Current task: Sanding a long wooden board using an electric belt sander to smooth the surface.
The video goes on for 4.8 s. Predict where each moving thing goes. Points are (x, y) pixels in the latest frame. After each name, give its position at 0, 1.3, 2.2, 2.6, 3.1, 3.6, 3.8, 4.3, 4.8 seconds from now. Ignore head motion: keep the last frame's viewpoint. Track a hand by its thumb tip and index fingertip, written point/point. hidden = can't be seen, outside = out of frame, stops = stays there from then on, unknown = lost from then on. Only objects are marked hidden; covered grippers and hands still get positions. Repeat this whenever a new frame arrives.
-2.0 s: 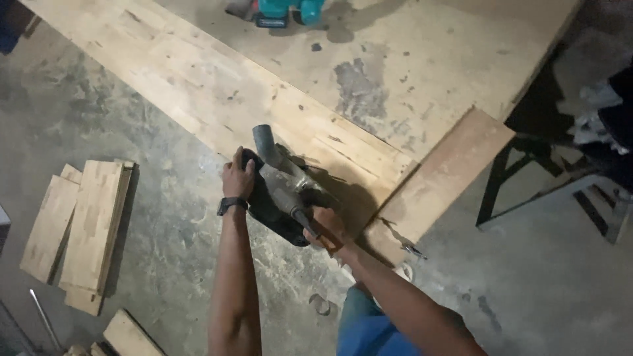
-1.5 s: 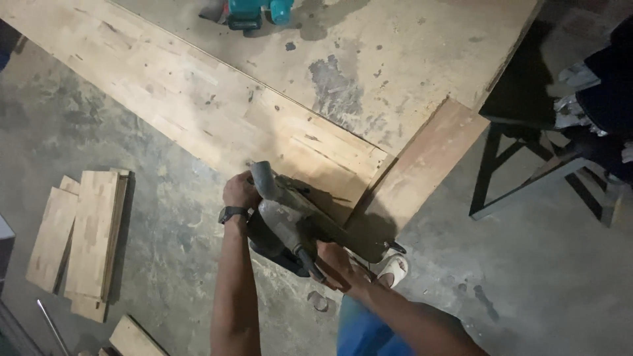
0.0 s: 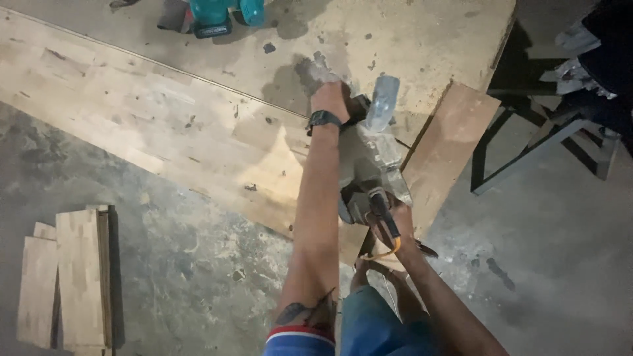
grey electric belt sander: (368, 166) (302, 205) (316, 255) (332, 237) (353, 202) (369, 186) (361, 198) (331, 228) (307, 253)
left hand: (340, 109)/(340, 97) (263, 161)/(266, 162) (275, 204)/(279, 212) (303, 184)/(303, 190) (322, 142)/(325, 139) (348, 134)/(349, 110) (337, 149)/(335, 121) (302, 177)/(302, 178) (271, 199)/(274, 205)
right hand: (374, 214)/(375, 201) (348, 234)/(352, 233) (342, 293)/(342, 296) (359, 269)/(356, 263) (362, 245)/(367, 235) (364, 236)/(373, 225) (361, 254)/(373, 229) (345, 263)/(351, 253) (326, 279)/(338, 297)

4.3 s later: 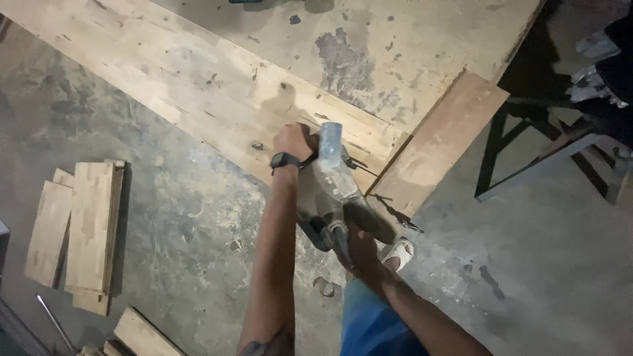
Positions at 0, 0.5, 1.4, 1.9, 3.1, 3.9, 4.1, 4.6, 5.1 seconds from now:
grey electric belt sander: (328, 194) (302, 211) (299, 186) (337, 178) (341, 174) (291, 198) (274, 180) (229, 150) (245, 155)
left hand: (308, 139)/(308, 141) (276, 157)/(278, 164) (271, 139)/(273, 143) (316, 118)/(314, 120) (322, 116)/(324, 111) (260, 148)/(264, 153) (246, 136)/(250, 140) (194, 112)/(200, 116) (207, 119)/(213, 123)
right hand: (337, 230)/(344, 223) (316, 235)/(324, 256) (323, 216)/(333, 235) (347, 212)/(350, 212) (349, 212)/(354, 207) (306, 218)/(317, 237) (290, 208)/(297, 223) (250, 183)/(254, 181) (273, 193)/(279, 188)

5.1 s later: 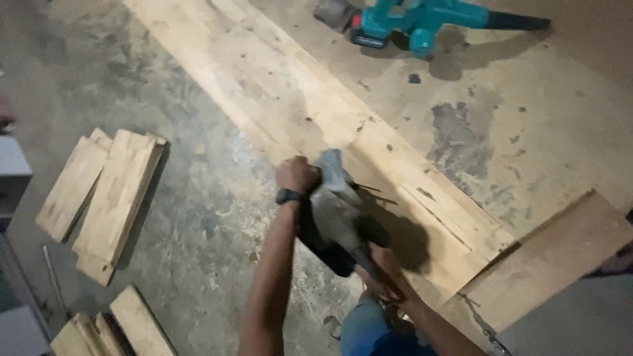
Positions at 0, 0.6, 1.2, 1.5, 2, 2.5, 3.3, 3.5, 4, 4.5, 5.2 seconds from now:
grey electric belt sander: (335, 216) (343, 231) (256, 139) (244, 125) (279, 160) (318, 196) (270, 96) (273, 85) (321, 130) (353, 173) (274, 72)
left hand: (308, 169)/(309, 172) (313, 186)/(311, 189) (231, 105)/(231, 109) (216, 95)/(219, 96) (251, 122)/(253, 126) (287, 150)/(288, 156) (245, 62)/(242, 65) (249, 53)/(246, 55) (287, 89)/(288, 93) (325, 122)/(321, 132) (248, 39)/(247, 46)
right hand: (356, 264)/(361, 260) (370, 275)/(380, 271) (280, 174)/(284, 173) (265, 155)/(269, 144) (304, 200)/(309, 198) (345, 238)/(356, 235) (293, 132)/(296, 130) (293, 124)/(297, 119) (339, 168)/(346, 170) (375, 215)/(384, 212) (296, 106)/(302, 104)

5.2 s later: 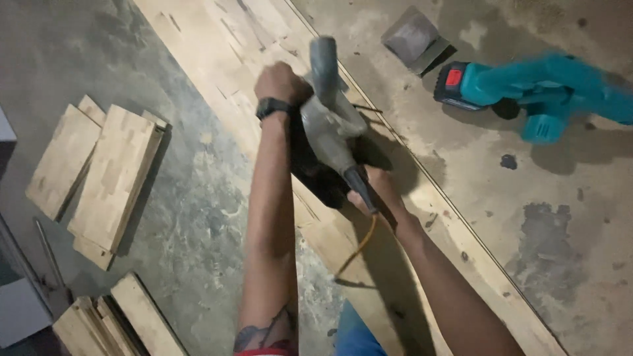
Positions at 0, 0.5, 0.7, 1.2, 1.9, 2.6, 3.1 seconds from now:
grey electric belt sander: (327, 135) (311, 99) (324, 117) (394, 222) (422, 238) (331, 267) (550, 286)
left hand: (296, 82)/(292, 86) (280, 44)/(274, 50) (291, 56)/(287, 66) (372, 151)/(362, 158) (406, 166)/(399, 168) (292, 213)/(288, 220) (517, 194)/(505, 192)
right hand: (354, 191)/(363, 191) (343, 156)/(353, 150) (350, 172)/(365, 168) (408, 265)/(416, 255) (429, 294)/(440, 301) (377, 291)/(356, 273) (557, 346)/(576, 317)

